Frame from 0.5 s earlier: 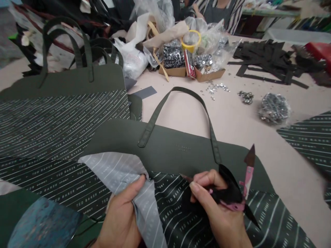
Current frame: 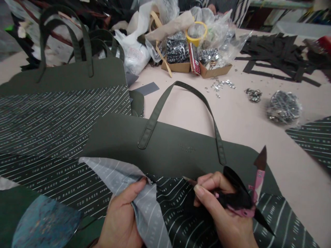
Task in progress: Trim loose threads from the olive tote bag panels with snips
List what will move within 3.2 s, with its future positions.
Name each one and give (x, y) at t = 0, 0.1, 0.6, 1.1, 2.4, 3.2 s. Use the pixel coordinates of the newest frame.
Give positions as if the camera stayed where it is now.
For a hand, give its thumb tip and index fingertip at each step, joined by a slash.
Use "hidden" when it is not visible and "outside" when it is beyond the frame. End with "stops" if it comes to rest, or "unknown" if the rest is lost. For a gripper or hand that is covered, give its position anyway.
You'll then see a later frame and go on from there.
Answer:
pink-handled snips with black wrap: (244, 203) (246, 204) (248, 205) (243, 205) (242, 209) (244, 213)
olive tote panel with striped lining: (179, 180) (179, 181) (180, 181) (178, 181) (172, 183) (170, 185)
right hand: (200, 185)/(203, 202) (200, 184)/(203, 202) (202, 187)/(204, 204) (198, 185)/(200, 200) (196, 188)/(199, 202) (195, 192)/(198, 209)

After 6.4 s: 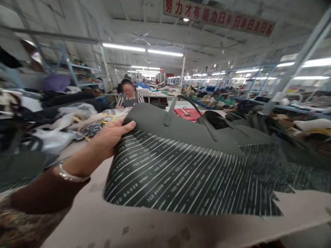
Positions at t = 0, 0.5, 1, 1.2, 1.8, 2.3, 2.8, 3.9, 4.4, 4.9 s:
pink-handled snips with black wrap: hidden (149, 211) (142, 200) (143, 200) (139, 198) (137, 200) (133, 205) (136, 202) (135, 202) (135, 204)
olive tote panel with striped lining: (186, 153) (94, 221) (104, 204) (114, 204) (113, 210) (110, 211) (104, 208) (107, 213) stops
left hand: (138, 126)/(140, 122) (11, 218)/(10, 210) (86, 201)/(88, 203) (93, 199)/(95, 196) (85, 217)/(91, 208) (85, 217)/(90, 210) (89, 206)/(94, 209) (94, 213)/(98, 211) (94, 211)/(97, 210) (94, 211)/(97, 213)

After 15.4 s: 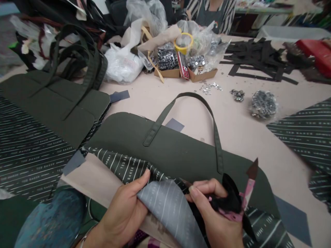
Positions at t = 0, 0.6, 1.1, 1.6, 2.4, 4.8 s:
pink-handled snips with black wrap: (235, 206) (232, 210) (230, 211) (240, 215) (232, 212) hidden
olive tote panel with striped lining: (178, 182) (178, 188) (176, 190) (176, 190) (172, 190) hidden
left hand: (152, 170)/(160, 169) (152, 175)/(156, 173) (151, 175)/(155, 172) stops
right hand: (194, 186)/(195, 201) (191, 186)/(192, 203) (189, 189)/(191, 203) (194, 191)/(197, 208) (190, 188)/(192, 203) unknown

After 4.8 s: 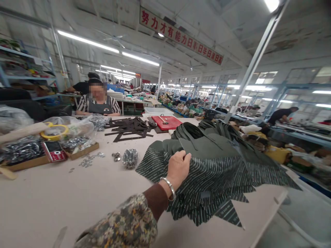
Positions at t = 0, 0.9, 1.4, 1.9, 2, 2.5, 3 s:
olive tote panel with striped lining: (212, 162) outside outside outside outside outside outside

